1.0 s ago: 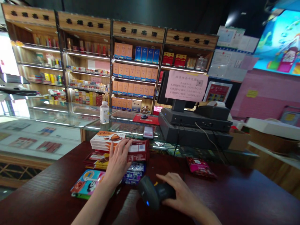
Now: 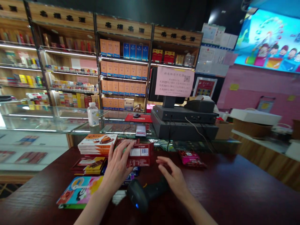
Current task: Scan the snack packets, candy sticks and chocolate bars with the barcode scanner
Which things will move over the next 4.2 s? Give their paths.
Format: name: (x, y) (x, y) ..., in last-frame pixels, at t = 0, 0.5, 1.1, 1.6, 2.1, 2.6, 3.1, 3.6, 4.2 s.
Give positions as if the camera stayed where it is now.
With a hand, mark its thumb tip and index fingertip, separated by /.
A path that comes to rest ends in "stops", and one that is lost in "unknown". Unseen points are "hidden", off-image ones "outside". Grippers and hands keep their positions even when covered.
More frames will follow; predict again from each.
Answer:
pink and maroon chocolate bar: (138, 154) (148, 158) (150, 158) (150, 159) (150, 159) (154, 153) (177, 150) (189, 151) (189, 153)
left hand: (129, 161)/(134, 142) (134, 164)/(142, 146) (138, 157)/(136, 146) (136, 158)/(136, 158) (133, 158)/(136, 158) (140, 154)/(143, 154) (165, 149)/(169, 150) (176, 153)/(182, 149) (178, 156)/(182, 151)
right hand: (160, 165)/(157, 158) (160, 161)/(160, 161) (164, 159)/(164, 160) (164, 160)/(162, 160) (166, 162)/(162, 161) (168, 159)/(166, 154) (192, 154)/(189, 150) (203, 154)/(199, 150) (202, 156)/(197, 152)

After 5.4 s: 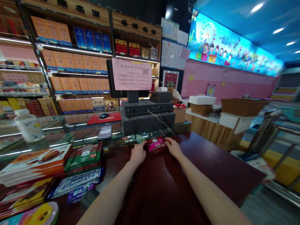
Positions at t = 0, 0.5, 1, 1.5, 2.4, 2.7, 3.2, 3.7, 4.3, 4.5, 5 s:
green and maroon chocolate bar: (84, 155) (84, 155) (84, 155) (84, 155) (88, 156) (95, 157) (99, 155) (108, 153) (106, 154) (105, 155) (99, 155)
left hand: (142, 151)/(146, 141) (127, 150)/(134, 143) (94, 156)/(104, 148) (78, 161)/(80, 152) (79, 165)/(77, 157) (81, 162)/(78, 159) (83, 161)/(84, 155) (90, 165)/(93, 151) (91, 168)/(91, 154) (89, 167)/(90, 154) (84, 166)/(83, 150)
right hand: (166, 142)/(163, 139) (160, 141)/(156, 138) (135, 144)/(132, 142) (111, 151)/(108, 149) (104, 154)/(105, 154) (110, 155)/(109, 156) (112, 154)/(114, 155) (119, 154)/(122, 155) (118, 155)/(123, 151) (118, 156)/(119, 153) (113, 164)/(112, 151)

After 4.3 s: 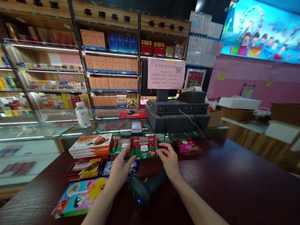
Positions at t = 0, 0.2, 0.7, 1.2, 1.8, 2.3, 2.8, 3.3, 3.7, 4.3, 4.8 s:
green and maroon chocolate bar: (144, 147) (143, 148) (139, 147) (139, 147) (143, 149) (142, 154) (141, 155) (139, 155) (136, 152) (132, 156) (131, 156)
left hand: (133, 157)/(131, 144) (131, 155)/(131, 144) (128, 153)/(126, 140) (131, 156)/(128, 141) (131, 162)/(133, 143) (127, 154)/(131, 150) (130, 153)/(130, 154) (128, 153)/(129, 144) (134, 162)/(129, 140) (130, 162)/(127, 140) (129, 162)/(129, 141)
right hand: (156, 150)/(159, 147) (156, 151)/(156, 148) (152, 157)/(150, 145) (153, 159)/(151, 144) (160, 153)/(154, 148) (157, 154)/(154, 153) (156, 152)/(155, 152) (155, 153)/(151, 150) (149, 164)/(149, 145) (148, 165)/(146, 148) (149, 164)/(147, 149)

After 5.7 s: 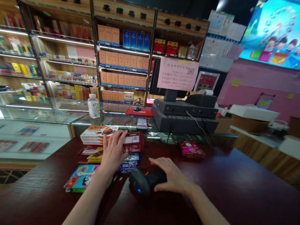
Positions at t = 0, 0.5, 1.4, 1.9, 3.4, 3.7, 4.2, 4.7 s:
black barcode scanner: (145, 181) (146, 177) (153, 160) (152, 161) (145, 175) stops
green and maroon chocolate bar: (131, 142) (129, 142) (132, 143) (133, 142) (139, 144) (145, 147) (148, 149) (152, 148)
left hand: (124, 149)/(127, 132) (122, 149)/(125, 132) (125, 150)/(130, 133) (124, 150)/(129, 133) (133, 150)/(134, 133) (137, 152)/(141, 135) (137, 155)/(144, 136) (139, 148)/(135, 132)
right hand: (155, 195)/(149, 160) (157, 182)/(147, 165) (159, 168)/(157, 155) (159, 169)/(156, 156) (159, 158)/(156, 151) (160, 150)/(158, 144) (158, 152)/(159, 154) (163, 149)/(163, 151)

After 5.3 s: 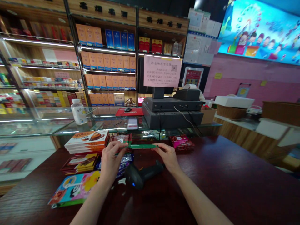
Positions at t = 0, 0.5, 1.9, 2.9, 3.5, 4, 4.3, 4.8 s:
green and maroon chocolate bar: (142, 146) (141, 148) (170, 137) (180, 140) (179, 140) (181, 140) stops
left hand: (125, 148)/(127, 146) (125, 150)/(128, 148) (160, 142)/(163, 134) (172, 144)/(176, 138) (171, 145)/(175, 139) (172, 145)/(176, 138) (173, 145)/(176, 139) (168, 144)/(172, 136)
right hand: (155, 148)/(152, 146) (158, 147)/(153, 145) (183, 142)/(180, 134) (190, 139)/(186, 134) (190, 139)/(185, 134) (191, 139)/(186, 134) (191, 139)/(187, 134) (194, 139)/(189, 134)

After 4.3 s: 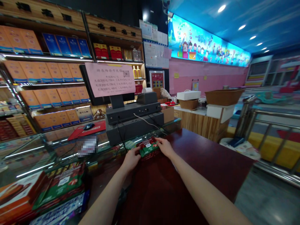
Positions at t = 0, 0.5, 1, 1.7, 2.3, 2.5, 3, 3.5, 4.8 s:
green and maroon chocolate bar: (61, 185) (61, 185) (61, 185) (61, 185) (62, 184) (66, 183) (79, 179) (88, 174) (87, 172)
left hand: (139, 157)/(143, 147) (133, 158)/(136, 146) (109, 169)/(117, 156) (50, 196)/(64, 177) (53, 198)/(48, 189) (57, 197)/(52, 189) (65, 192)/(67, 182) (68, 188)/(77, 176) (67, 200)/(73, 177)
right hand: (157, 143)/(153, 138) (159, 142)/(155, 138) (146, 147)/(141, 144) (106, 166)/(100, 165) (84, 175)/(84, 177) (89, 174)/(88, 175) (98, 173)/(96, 174) (105, 169)/(105, 169) (111, 172)/(101, 168)

